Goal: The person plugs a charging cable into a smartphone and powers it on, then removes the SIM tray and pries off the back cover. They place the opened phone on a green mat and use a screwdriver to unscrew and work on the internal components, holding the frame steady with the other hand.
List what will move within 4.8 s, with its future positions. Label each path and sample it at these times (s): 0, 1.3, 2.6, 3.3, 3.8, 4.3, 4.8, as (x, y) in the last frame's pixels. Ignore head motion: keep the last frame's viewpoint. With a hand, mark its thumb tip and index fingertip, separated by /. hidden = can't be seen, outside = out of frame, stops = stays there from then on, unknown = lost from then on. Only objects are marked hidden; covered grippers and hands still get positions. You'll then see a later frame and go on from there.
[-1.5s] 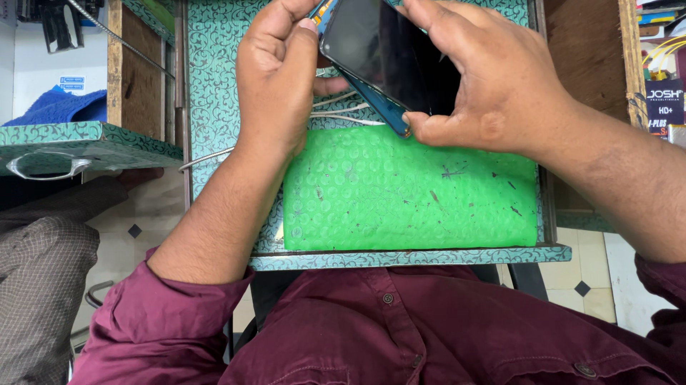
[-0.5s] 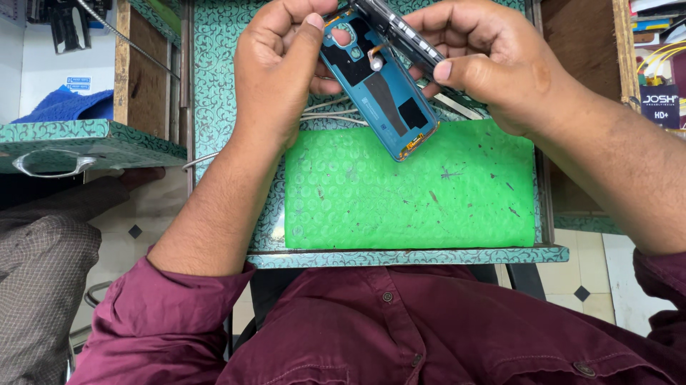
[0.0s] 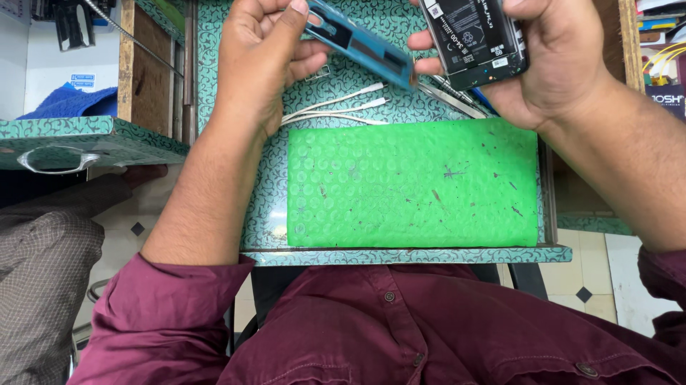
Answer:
black smartphone body: (472, 30) (401, 92) (386, 164) stops
teal phone back cover: (352, 41) (339, 46) stops
silver precision screwdriver: hidden hidden (447, 53) (403, 91) (399, 103) (385, 107) (385, 102)
left hand: (296, 3)/(295, 0) (372, 77)/(366, 36) (348, 128)/(346, 117) (337, 161)/(367, 128) (349, 142)/(366, 127) (347, 140)/(360, 121) (349, 136)/(359, 79)
right hand: outside (432, 66)/(416, 41) (461, 21)/(450, 39) (409, 94)/(396, 60) (401, 106)/(384, 79) (381, 112)/(358, 77) (388, 104)/(363, 66)

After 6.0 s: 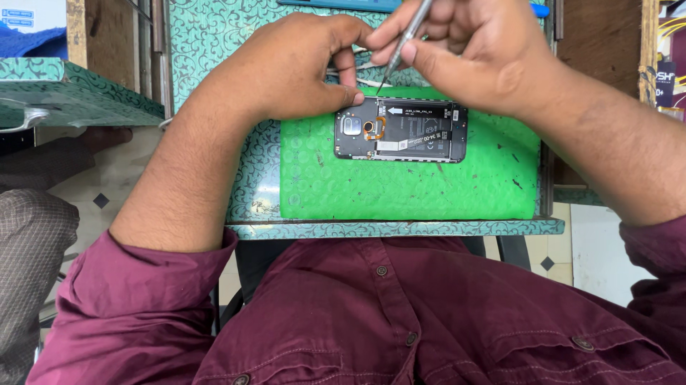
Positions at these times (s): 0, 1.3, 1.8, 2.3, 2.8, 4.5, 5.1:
silver precision screwdriver: (406, 38) (396, 84) (394, 96) (395, 89) (401, 73) (391, 147) (383, 144)
left hand: (352, 101)/(372, 48) (358, 112)/(359, 84) (352, 111)/(364, 85) (362, 116)/(359, 86) (360, 116)/(361, 89) unknown
right hand: (409, 50)/(392, 33) (395, 102)/(363, 49) (396, 113)/(355, 67) (382, 111)/(365, 62) (398, 98)/(374, 29) (391, 158)/(352, 141) (392, 155)/(360, 138)

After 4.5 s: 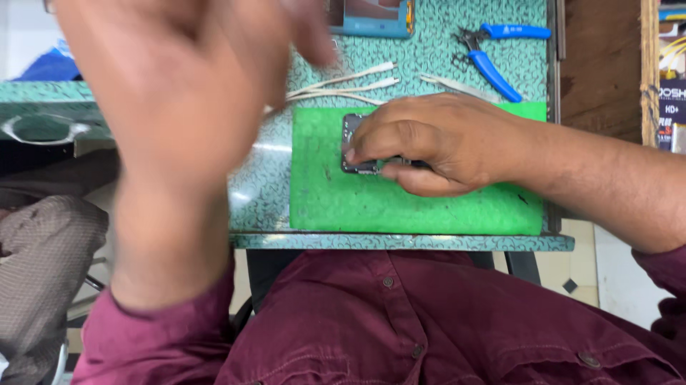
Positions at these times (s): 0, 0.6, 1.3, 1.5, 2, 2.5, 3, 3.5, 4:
silver precision screwdriver: (394, 161) (387, 159) (388, 132) (386, 142) (389, 96) (381, 124) (361, 129) (367, 132) (371, 121)
right hand: (396, 172)/(356, 156) (396, 169)/(364, 152) (389, 156)/(362, 123) (391, 157)/(350, 116) (393, 117)/(368, 49) (386, 139)/(352, 93) (373, 149)/(347, 122) (369, 143)/(335, 109) (371, 138)/(328, 100)

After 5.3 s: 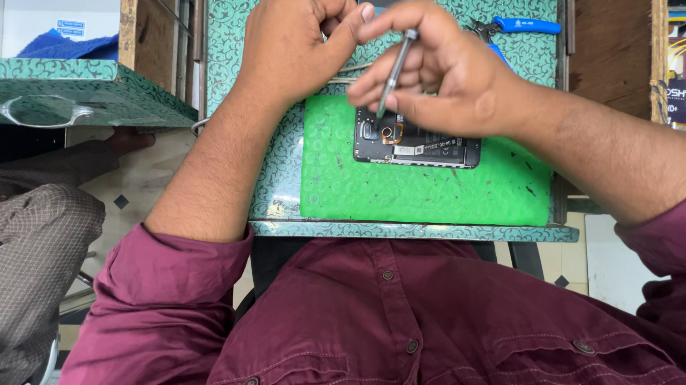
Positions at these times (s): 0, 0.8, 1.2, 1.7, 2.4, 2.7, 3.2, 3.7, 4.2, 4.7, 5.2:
silver precision screwdriver: (394, 74) (396, 65) (383, 92) (387, 76) (387, 79) (391, 68) (396, 53) (397, 51) (390, 64) stops
left hand: (367, 16)/(347, 35) (362, 18)/(353, 31) (364, 15)/(354, 32) (366, 12)/(341, 37) (361, 9)/(341, 31) (354, 17)/(348, 28) (354, 15)/(350, 22) (356, 15)/(353, 25) (352, 19)/(351, 28) (338, 5)/(327, 20) (341, 5)/(332, 22)
right hand: (395, 102)/(370, 37) (386, 91)/(376, 29) (378, 109)/(348, 66) (374, 103)/(359, 57) (383, 99)/(363, 46) (387, 93)/(370, 34) (397, 61)/(385, 39) (393, 61)/(390, 32) (390, 76)/(363, 18) (381, 72)/(365, 23) (394, 72)/(363, 23)

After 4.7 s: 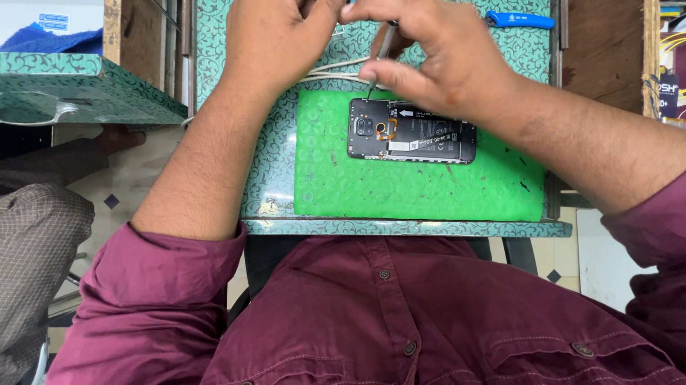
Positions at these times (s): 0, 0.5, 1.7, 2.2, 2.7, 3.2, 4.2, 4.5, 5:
silver precision screwdriver: (382, 56) (381, 60) (389, 46) (378, 57) (375, 66) (369, 72) (372, 65) (374, 59) (380, 62)
left hand: outside/(319, 14) outside/(325, 17) (364, 2)/(365, 47) outside/(378, 27) outside/(354, 26) outside/(343, 32) outside/(353, 47) outside/(365, 31) outside/(368, 38)
right hand: (374, 68)/(357, 17) (387, 67)/(355, 17) (389, 58)/(372, 30) (370, 80)/(363, 23) (371, 86)/(350, 28) (358, 91)/(336, 42) (369, 88)/(360, 36) (371, 80)/(353, 22) (372, 87)/(361, 36)

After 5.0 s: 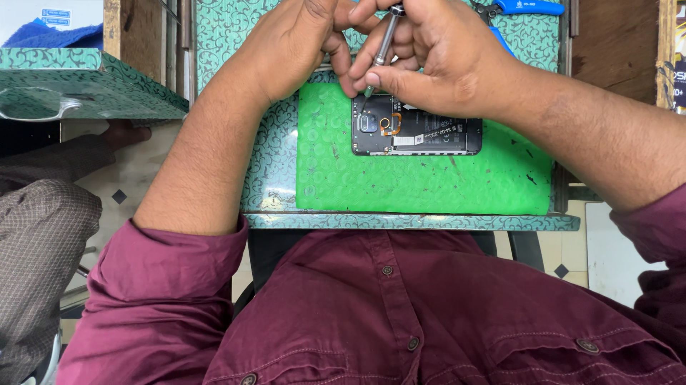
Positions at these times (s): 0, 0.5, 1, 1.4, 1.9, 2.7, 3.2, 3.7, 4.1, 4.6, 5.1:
silver precision screwdriver: (383, 52) (377, 81) (371, 75) (375, 71) (373, 73) (386, 47) (371, 85) (365, 113) (363, 116) (362, 113) (368, 96)
left hand: outside/(370, 28) outside/(380, 34) outside/(361, 51) outside/(350, 58) outside/(357, 54) outside/(374, 33) outside/(371, 30) outside/(379, 31) outside/(378, 32) outside/(378, 35) outside/(382, 36)
right hand: (375, 79)/(364, 26) (369, 108)/(352, 73) (371, 90)/(342, 43) (371, 90)/(347, 47) (369, 94)/(346, 47) (381, 70)/(369, 23) (368, 105)/(351, 57) (370, 130)/(344, 106) (364, 140)/(336, 104) (366, 123)/(328, 91) (361, 123)/(340, 88)

